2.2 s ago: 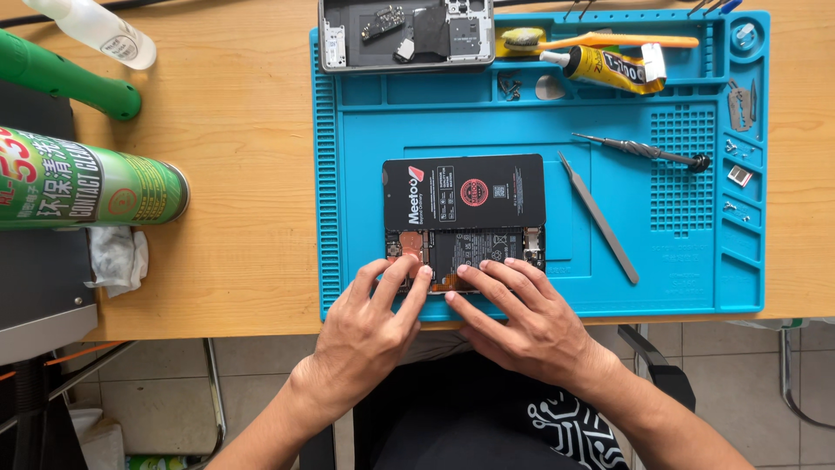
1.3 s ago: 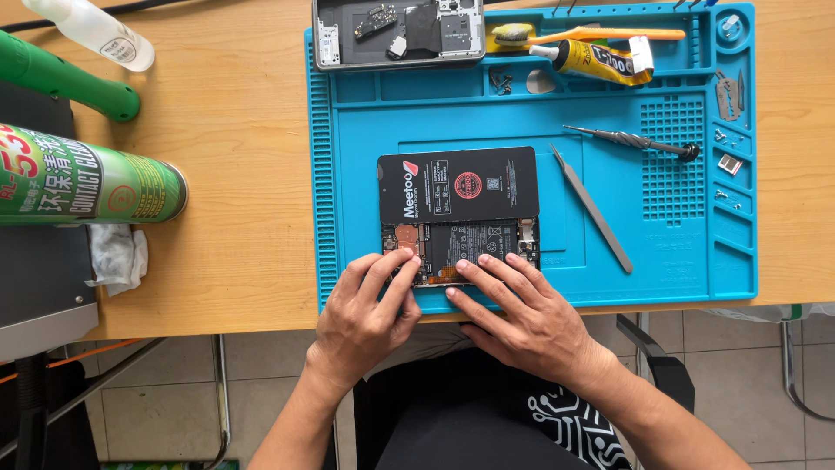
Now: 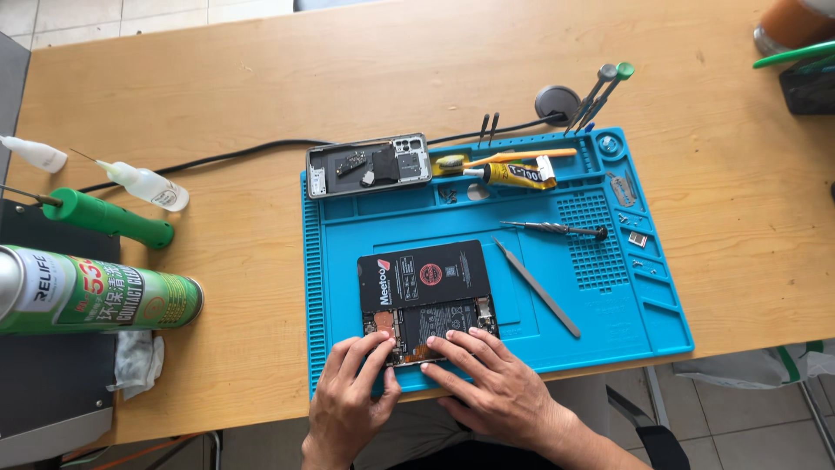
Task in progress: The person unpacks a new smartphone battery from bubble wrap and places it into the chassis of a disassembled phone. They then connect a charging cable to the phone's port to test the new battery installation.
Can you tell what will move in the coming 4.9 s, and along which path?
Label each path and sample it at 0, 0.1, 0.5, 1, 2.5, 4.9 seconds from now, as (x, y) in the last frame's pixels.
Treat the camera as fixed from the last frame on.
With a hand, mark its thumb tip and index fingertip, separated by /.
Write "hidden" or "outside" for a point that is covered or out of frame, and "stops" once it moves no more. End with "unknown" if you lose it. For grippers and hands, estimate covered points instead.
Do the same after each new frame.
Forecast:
orange charging cable: (150, 453) (150, 453) (150, 453) (150, 453) (150, 453) outside
left hand: (391, 372)/(394, 346) (388, 370)/(392, 345) (377, 360)/(370, 336) (379, 360)/(372, 334) (370, 349)/(366, 326) outside

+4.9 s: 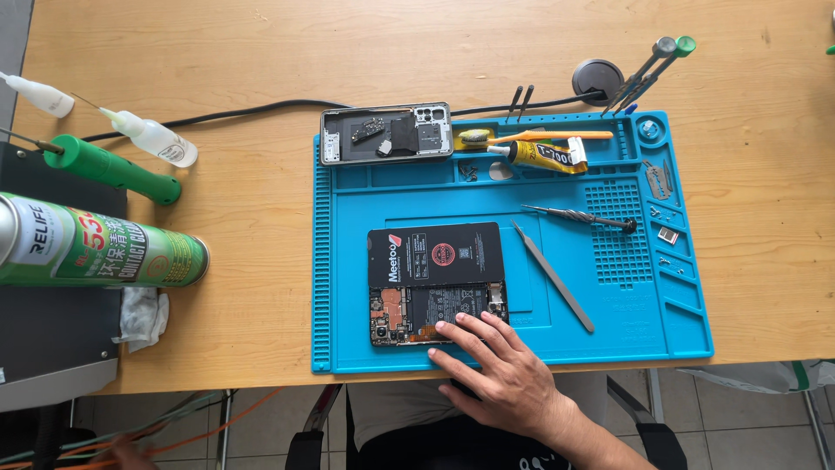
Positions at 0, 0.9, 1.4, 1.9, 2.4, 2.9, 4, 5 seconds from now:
mint green charging cable: (144, 428) outside (232, 457) (201, 419) outside (280, 433) (368, 379) (339, 419)
orange charging cable: (176, 444) (125, 463) (216, 452) (224, 413) (140, 460) (156, 459) (393, 390) (310, 415)
left hand: (119, 423)/(126, 429) outside outside outside/(255, 449) (298, 461)/(301, 432) (272, 445)/(278, 438) (304, 416)/(307, 406) (437, 430)/(425, 417)
right hand: (441, 390)/(432, 360) outside/(241, 448) (326, 438)/(341, 438) (317, 433)/(319, 427) (332, 433)/(318, 408) (325, 442)/(320, 442) (537, 367)/(545, 344) (527, 390)/(528, 380)

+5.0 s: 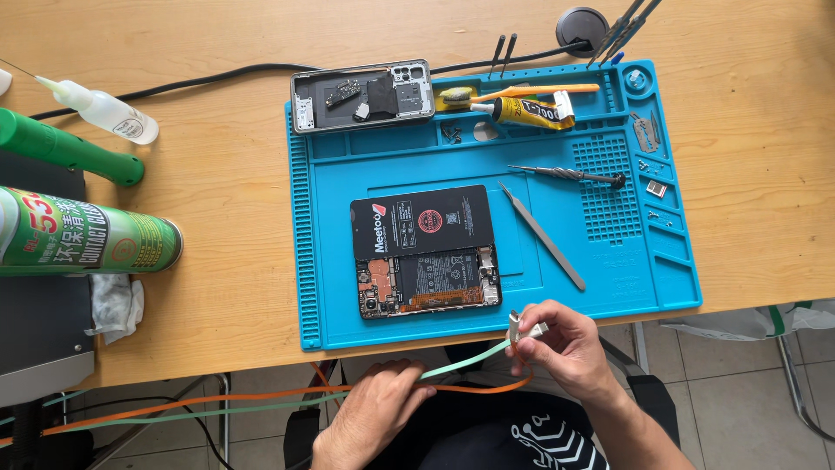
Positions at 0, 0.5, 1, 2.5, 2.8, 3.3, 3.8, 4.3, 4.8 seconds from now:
mint green charging cable: (333, 396) (338, 393) (226, 391) (265, 358) (478, 311) (480, 291) (276, 357) (279, 352) (473, 284)
orange charging cable: (300, 393) (275, 401) (288, 373) (327, 354) (327, 354) (327, 354) (327, 354) hidden hidden
small black charging port circuit board: (343, 94) (343, 94) (343, 94) (504, 269) (491, 265) (490, 263) stops
left hand: (433, 400)/(421, 388) (468, 405)/(465, 376) (328, 416)/(355, 404) (415, 316)/(417, 311) (466, 303)/(476, 290) (456, 291)/(474, 275) (455, 285)/(473, 264) stops
right hand: (522, 352)/(522, 342) (492, 380)/(493, 372) outside/(388, 467) (511, 271)/(507, 254) (498, 269)/(497, 253) (497, 262)/(499, 257) (498, 293)/(504, 263) (496, 285)/(498, 269) (500, 285)/(500, 269)

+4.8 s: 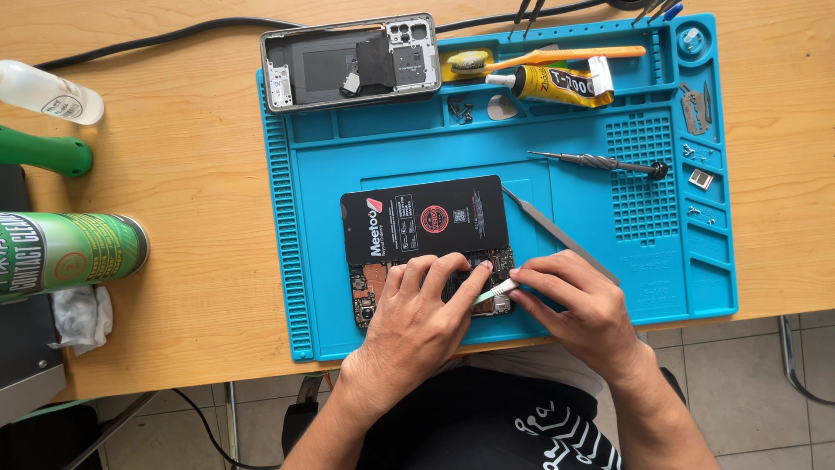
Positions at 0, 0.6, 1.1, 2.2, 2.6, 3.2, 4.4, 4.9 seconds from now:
mint green charging cable: (483, 298) (491, 295) (495, 291) (500, 281) (502, 280) (502, 274) (98, 400) (293, 403)
left hand: (468, 301)/(485, 272) (469, 299)/(494, 272) (471, 298)/(495, 272) (473, 304)/(494, 274) (480, 298)/(496, 272) (479, 300)/(496, 267) (400, 361)/(418, 332) (490, 427)/(487, 417)
right hand: (513, 299)/(514, 282) (509, 298)/(514, 282) (507, 300)/(516, 265) (507, 295)/(519, 285) (507, 295)/(519, 285) (506, 294)/(519, 286) (493, 418)/(497, 414) (515, 409)/(493, 395)

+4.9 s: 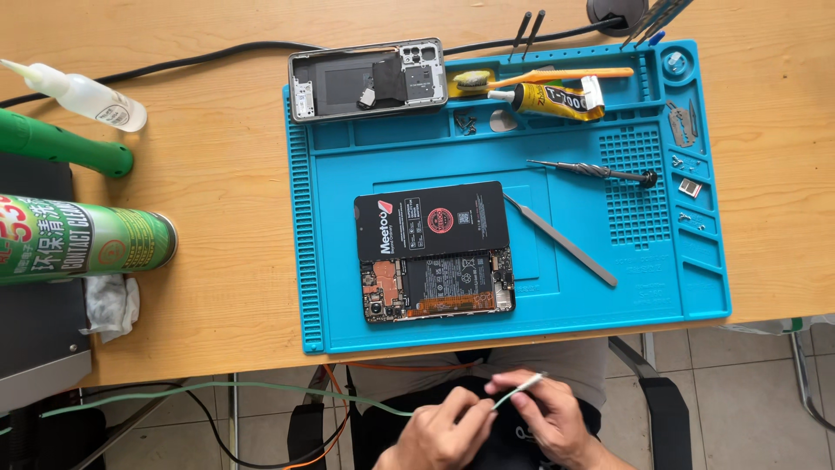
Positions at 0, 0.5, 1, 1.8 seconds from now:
mint green charging cable: (300, 389) (308, 367) stops
left hand: (490, 416)/(487, 407) (505, 346)/(498, 315) (495, 310)/(500, 275) (495, 309)/(502, 275)
right hand: (514, 401)/(494, 387) (554, 290)/(543, 266) (544, 278)/(534, 268) (537, 279)/(529, 267)

